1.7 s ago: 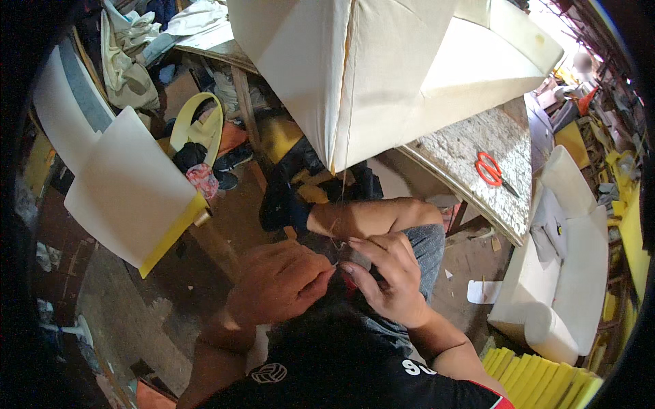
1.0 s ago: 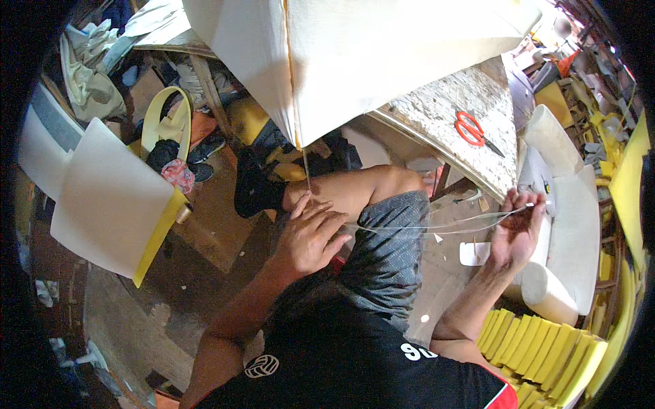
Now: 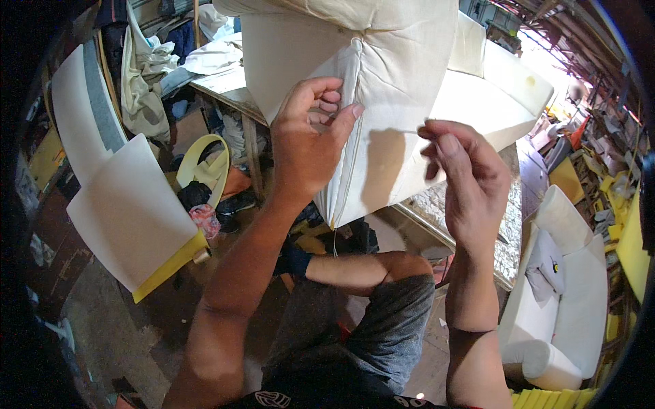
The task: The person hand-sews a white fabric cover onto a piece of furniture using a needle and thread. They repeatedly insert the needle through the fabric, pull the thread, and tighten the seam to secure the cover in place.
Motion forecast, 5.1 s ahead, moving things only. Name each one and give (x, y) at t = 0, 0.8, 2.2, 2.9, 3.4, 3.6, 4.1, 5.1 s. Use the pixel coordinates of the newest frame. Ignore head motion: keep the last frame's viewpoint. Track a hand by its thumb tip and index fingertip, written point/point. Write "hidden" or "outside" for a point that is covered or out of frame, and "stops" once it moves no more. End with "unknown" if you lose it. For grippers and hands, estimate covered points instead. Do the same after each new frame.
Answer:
curved needle with white thread: (409, 132) (367, 68) (371, 69) (368, 68) (365, 63) (359, 75) (342, 104) (269, 293)
left hand: (354, 108)/(337, 83) (346, 105)/(348, 84) (345, 105)/(347, 84) (347, 105)/(347, 85) (348, 104)/(346, 87) (350, 104)/(347, 88) (336, 112)/(336, 108) (267, 296)/(265, 294)
right hand: (445, 137)/(429, 124) (399, 70)/(382, 62) (389, 58)/(379, 58) (389, 54)/(378, 59) (381, 49)/(373, 60) (370, 54)/(372, 70) (387, 81)/(378, 63) (451, 142)/(447, 129)

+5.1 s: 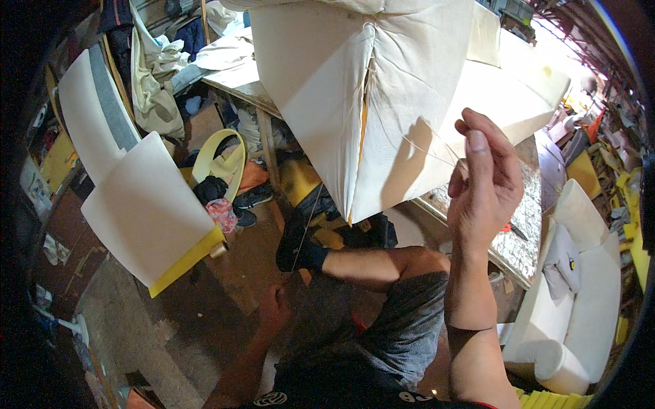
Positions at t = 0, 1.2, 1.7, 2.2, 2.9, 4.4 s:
curved needle with white thread: (283, 289) hidden (333, 280) (393, 220) (396, 71) (386, 70)
left hand: (281, 293)/(279, 291) (264, 305)/(262, 301) (322, 270)/(319, 262) (378, 225)/(369, 212) (361, 110)/(358, 92) (362, 127)/(372, 95)
right hand: (469, 135)/(464, 121) (399, 193)/(393, 176) (347, 301)/(343, 268) (418, 233)/(415, 220) (432, 85)/(423, 71) (414, 82)/(410, 70)

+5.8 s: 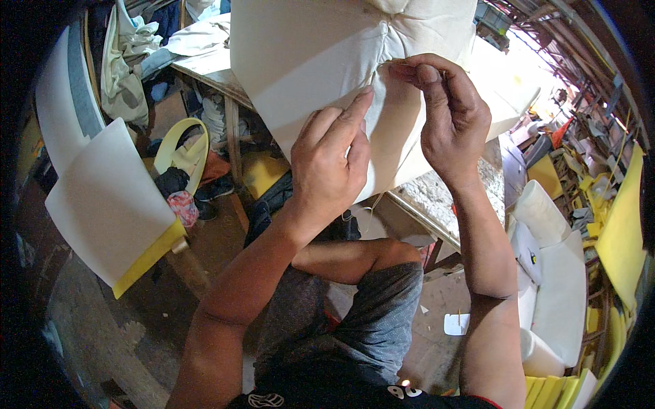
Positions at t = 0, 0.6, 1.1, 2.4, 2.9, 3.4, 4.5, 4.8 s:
curved needle with white thread: (387, 62) (389, 65) (387, 66) (376, 92) (348, 136) (343, 142) (368, 121) (351, 157)
left hand: (357, 126)/(370, 91) (356, 126)/(371, 90) (361, 129)/(376, 98) (378, 101)/(363, 100) (349, 143)/(348, 138) (340, 146)/(334, 142) (375, 126)/(358, 138) (358, 160)/(339, 172)
right hand: (422, 69)/(410, 61) (419, 62)/(403, 59) (410, 58)/(403, 56) (438, 64)/(423, 52) (436, 191)/(425, 146) (473, 236)/(459, 196) (547, 293)/(554, 281) (501, 281)/(492, 266)

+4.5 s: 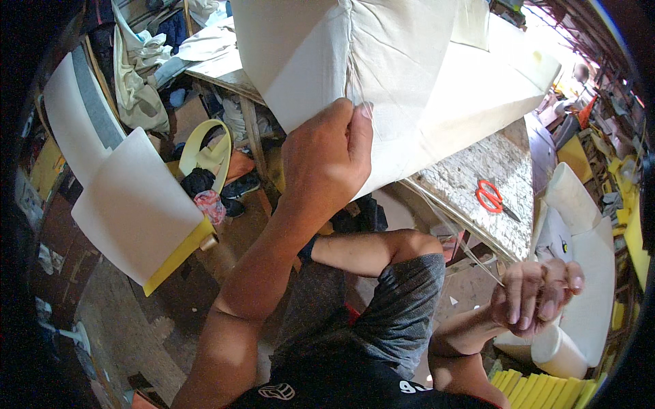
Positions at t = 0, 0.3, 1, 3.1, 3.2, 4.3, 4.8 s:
curved needle with white thread: (358, 106) (351, 146) (274, 279) (383, 74) (380, 67) (357, 54) (357, 52)
left hand: (365, 111)/(351, 126) (357, 149)/(341, 163) (277, 289)/(272, 289) (351, 93)/(336, 72) (351, 94)/(336, 73) (338, 93)/(337, 72) (339, 92)/(340, 70)
right hand: (568, 296)/(576, 281) (513, 281)/(504, 262) (408, 192)/(408, 160) (433, 89)/(419, 73) (430, 81)/(416, 67) (400, 66)/(386, 52) (398, 59)/(384, 49)

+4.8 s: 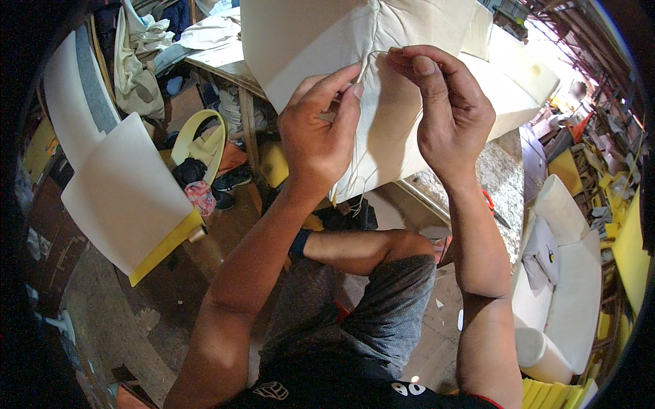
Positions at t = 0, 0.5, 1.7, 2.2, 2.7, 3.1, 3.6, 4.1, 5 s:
curved needle with white thread: (378, 52) (374, 54) (375, 54) (377, 55) (377, 52) (370, 58) (360, 83) (357, 82) (293, 198)
left hand: (353, 89)/(356, 67) (353, 89)/(356, 67) (353, 90)/(356, 67) (357, 92)/(353, 73) (359, 91)/(354, 73) (353, 95)/(348, 78) (362, 95)/(348, 72) (357, 96)/(344, 78) (299, 196)/(296, 193)
right hand: (417, 63)/(404, 52) (414, 70)/(403, 56) (411, 58)/(401, 49) (410, 51)/(397, 47) (403, 37)/(393, 41) (388, 31)/(382, 42) (411, 49)/(409, 34) (419, 62)/(407, 46) (386, 167)/(389, 112)

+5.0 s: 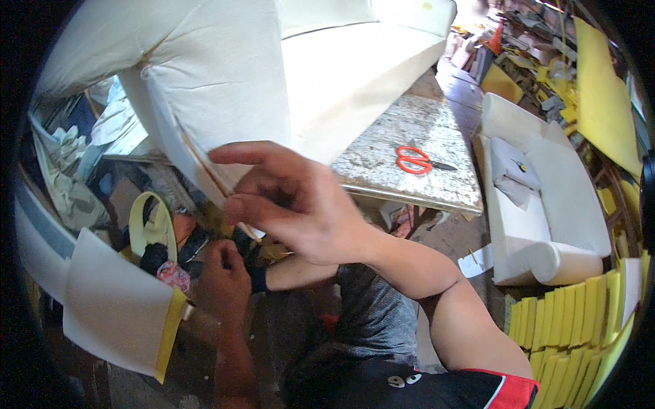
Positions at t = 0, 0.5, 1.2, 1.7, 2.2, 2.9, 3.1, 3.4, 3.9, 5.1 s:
curved needle with white thread: (225, 251) hidden hidden (249, 308) (250, 255) (229, 161) (215, 125) (203, 117) (201, 118) (198, 111)
left hand: (229, 247)/(226, 245) (251, 339)/(249, 335) (262, 369)/(261, 368) (244, 313)/(239, 307) (240, 263)/(232, 260) (230, 177)/(210, 176) (227, 149)/(198, 144) (217, 160)/(208, 148) (225, 163)/(220, 147) (218, 174)/(210, 144)
right hand: (239, 209)/(221, 155) (258, 198)/(245, 158) (252, 216)/(234, 204) (276, 301)/(247, 276) (281, 273)/(264, 248) (258, 156)/(250, 147) (244, 118)/(236, 113) (235, 117)/(223, 107) (237, 122)/(217, 114) (217, 95)/(212, 95)

